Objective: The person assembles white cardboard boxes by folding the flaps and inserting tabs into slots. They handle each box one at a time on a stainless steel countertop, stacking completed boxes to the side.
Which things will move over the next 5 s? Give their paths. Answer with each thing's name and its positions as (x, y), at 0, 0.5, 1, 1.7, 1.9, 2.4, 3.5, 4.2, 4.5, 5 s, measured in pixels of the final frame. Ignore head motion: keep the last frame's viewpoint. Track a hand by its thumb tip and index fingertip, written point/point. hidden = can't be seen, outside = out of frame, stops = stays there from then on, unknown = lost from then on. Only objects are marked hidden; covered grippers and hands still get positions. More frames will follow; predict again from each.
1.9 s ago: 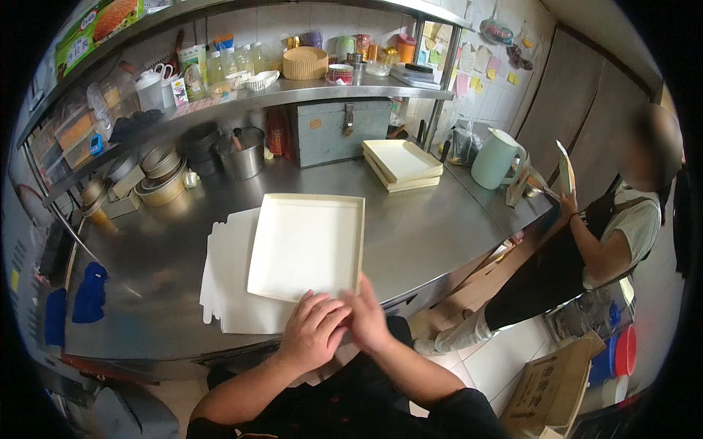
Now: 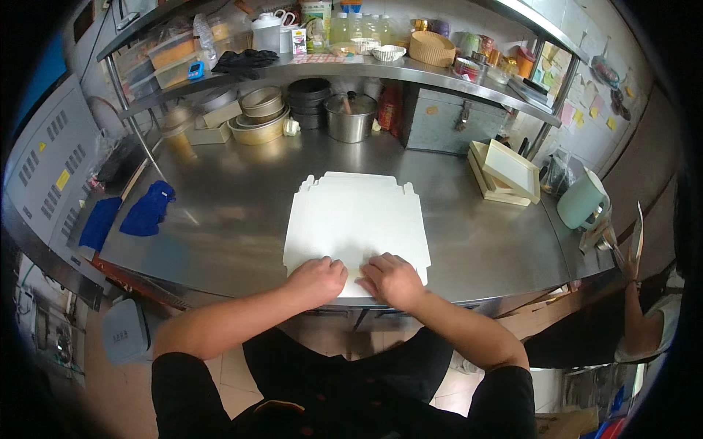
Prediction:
white cardboard box: (356, 228) (353, 221) (353, 221) (357, 239) (371, 230) (359, 227) (361, 217) (359, 218) (371, 234) (368, 231)
left hand: (330, 282)/(333, 274) (351, 255)/(349, 240) (360, 233)/(351, 210) (312, 247)/(319, 247) (313, 243)/(326, 229) (342, 267)/(352, 260) (352, 232)/(352, 209) (327, 262)/(337, 242) (300, 251)/(303, 251) (327, 271)/(334, 265)
right hand: (364, 279)/(367, 272) (359, 257)/(361, 246) (384, 218)/(378, 212) (433, 247)/(425, 231) (402, 272)/(393, 261) (382, 265)/(378, 258) (354, 232)/(355, 216) (399, 220)/(394, 205) (428, 238)/(419, 219) (372, 277)/(370, 269)

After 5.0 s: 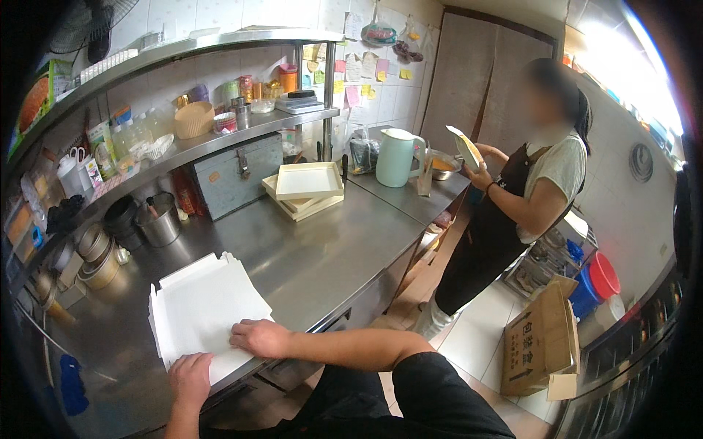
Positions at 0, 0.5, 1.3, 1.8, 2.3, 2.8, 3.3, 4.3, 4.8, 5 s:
left hand: (206, 364)/(207, 356) (210, 362)/(209, 352) (194, 326)/(185, 307) (210, 353)/(199, 330) (153, 356)/(154, 351) (204, 364)/(204, 360) (204, 368)/(205, 359) (191, 331)/(180, 310) (195, 366)/(184, 353) (203, 367)/(199, 364)
right hand: (242, 347)/(236, 342) (236, 342)/(235, 338) (197, 325)/(191, 310) (215, 300)/(211, 293) (248, 312)/(233, 305) (234, 353)/(228, 348) (225, 356)/(222, 349) (191, 322)/(188, 303) (238, 327)/(222, 317) (222, 351)/(211, 345)

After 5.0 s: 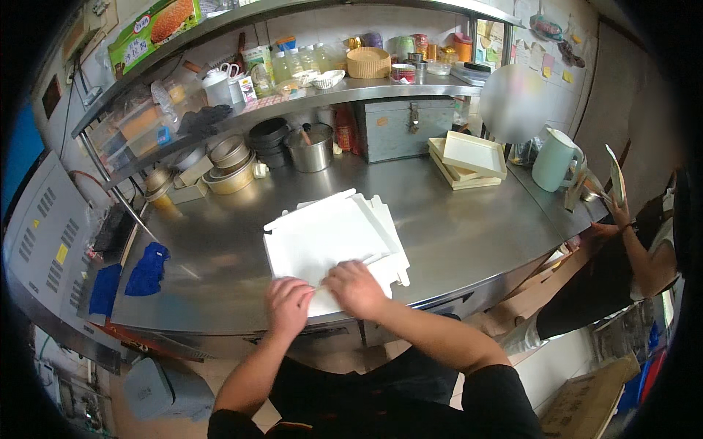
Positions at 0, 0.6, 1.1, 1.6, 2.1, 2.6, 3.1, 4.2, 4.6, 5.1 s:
left hand: (311, 295)/(308, 291) (297, 293)/(299, 286) (291, 294)/(277, 276) (295, 297)/(289, 279) (306, 300)/(308, 291) (311, 300)/(309, 291) (311, 305)/(309, 299) (306, 299)/(303, 294) (312, 284)/(310, 281) (329, 302)/(318, 298)
right hand: (338, 287)/(330, 278) (320, 292)/(318, 288) (320, 298)/(316, 291) (316, 301)/(314, 297) (320, 304)/(314, 282) (323, 304)/(322, 286) (322, 308)/(326, 292) (341, 284)/(342, 276) (351, 288)/(351, 282) (356, 309)/(348, 294)

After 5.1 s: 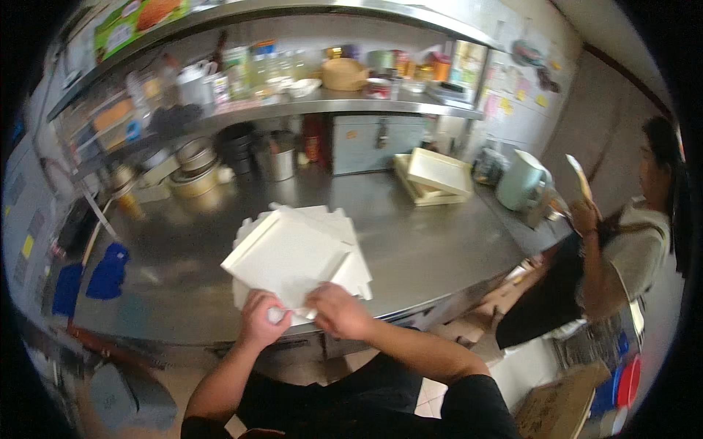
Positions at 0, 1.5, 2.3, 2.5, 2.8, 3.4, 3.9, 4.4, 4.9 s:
white cardboard box: (290, 261) (285, 257) (289, 265) (289, 261) (286, 258) (285, 255) (289, 252) (290, 244) (295, 245)
left hand: (288, 312)/(277, 308) (276, 317)/(279, 308) (272, 308)/(281, 305) (255, 283)/(259, 282) (288, 313)/(283, 300) (273, 305)/(273, 296) (278, 298)/(274, 291) (280, 284)/(276, 285) (259, 293)/(262, 287)
right hand: (315, 320)/(307, 306) (296, 321)/(295, 310) (310, 314)/(314, 307) (314, 309)/(311, 293) (326, 300)/(319, 278) (336, 277)/(337, 272) (328, 281)/(329, 270) (300, 282)/(301, 277) (280, 296)/(278, 292)

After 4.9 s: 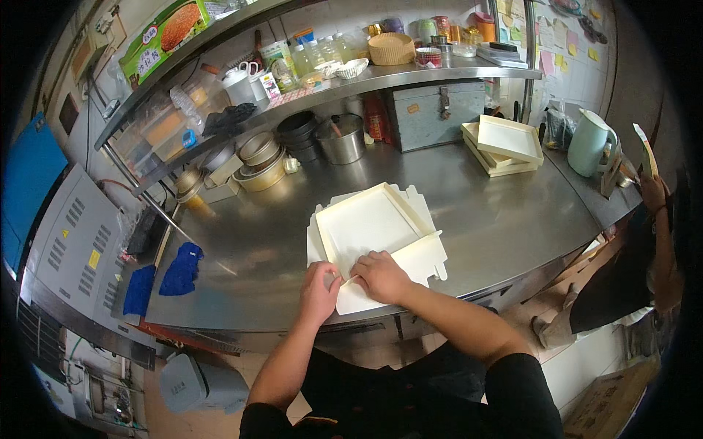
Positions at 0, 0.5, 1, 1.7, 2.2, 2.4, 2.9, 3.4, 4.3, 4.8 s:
white cardboard box: (371, 228) (369, 232) (361, 236) (355, 243) (351, 245) (350, 245) (349, 244) (347, 245) (366, 247) (354, 245)
left hand: (336, 279)/(339, 273) (344, 287)/(344, 278) (351, 298)/(353, 280) (347, 301)/(344, 286) (358, 299)/(355, 292) (360, 300)/(356, 293) (360, 301)/(356, 291) (368, 299)/(361, 292) (361, 290)/(364, 280) (366, 293)/(357, 294)
right hand: (357, 281)/(356, 276) (359, 287)/(356, 283) (371, 298)/(367, 291) (376, 304)/(370, 297) (371, 301)/(367, 281) (370, 301)/(368, 283) (371, 302)/(371, 287) (372, 298)/(364, 280) (412, 282)/(397, 276) (379, 296)/(373, 275)

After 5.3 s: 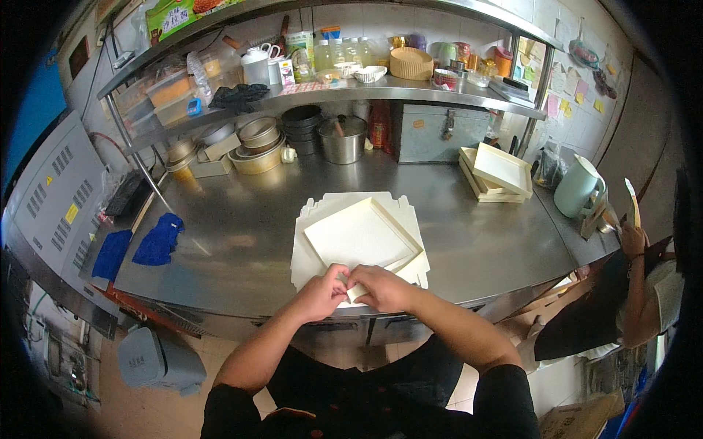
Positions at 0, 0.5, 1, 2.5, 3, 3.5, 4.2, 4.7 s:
white cardboard box: (361, 241) (358, 241) (357, 238) (502, 170) stops
white cardboard box blank: (402, 219) (402, 219) (402, 219) (364, 247) (359, 244) stops
left hand: (345, 298)/(346, 275) (342, 296)/(340, 288) (341, 298)/(342, 285) (344, 307)/(349, 283) (337, 306)/(342, 286) (333, 304)/(339, 290) (330, 285)/(334, 281) (332, 291)/(334, 285)
right hand: (359, 303)/(351, 287) (358, 302)/(356, 292) (356, 303)/(361, 295) (528, 186)/(520, 191) (380, 306)/(377, 285) (381, 300)/(376, 284) (378, 284)/(378, 280) (367, 288)/(368, 282)

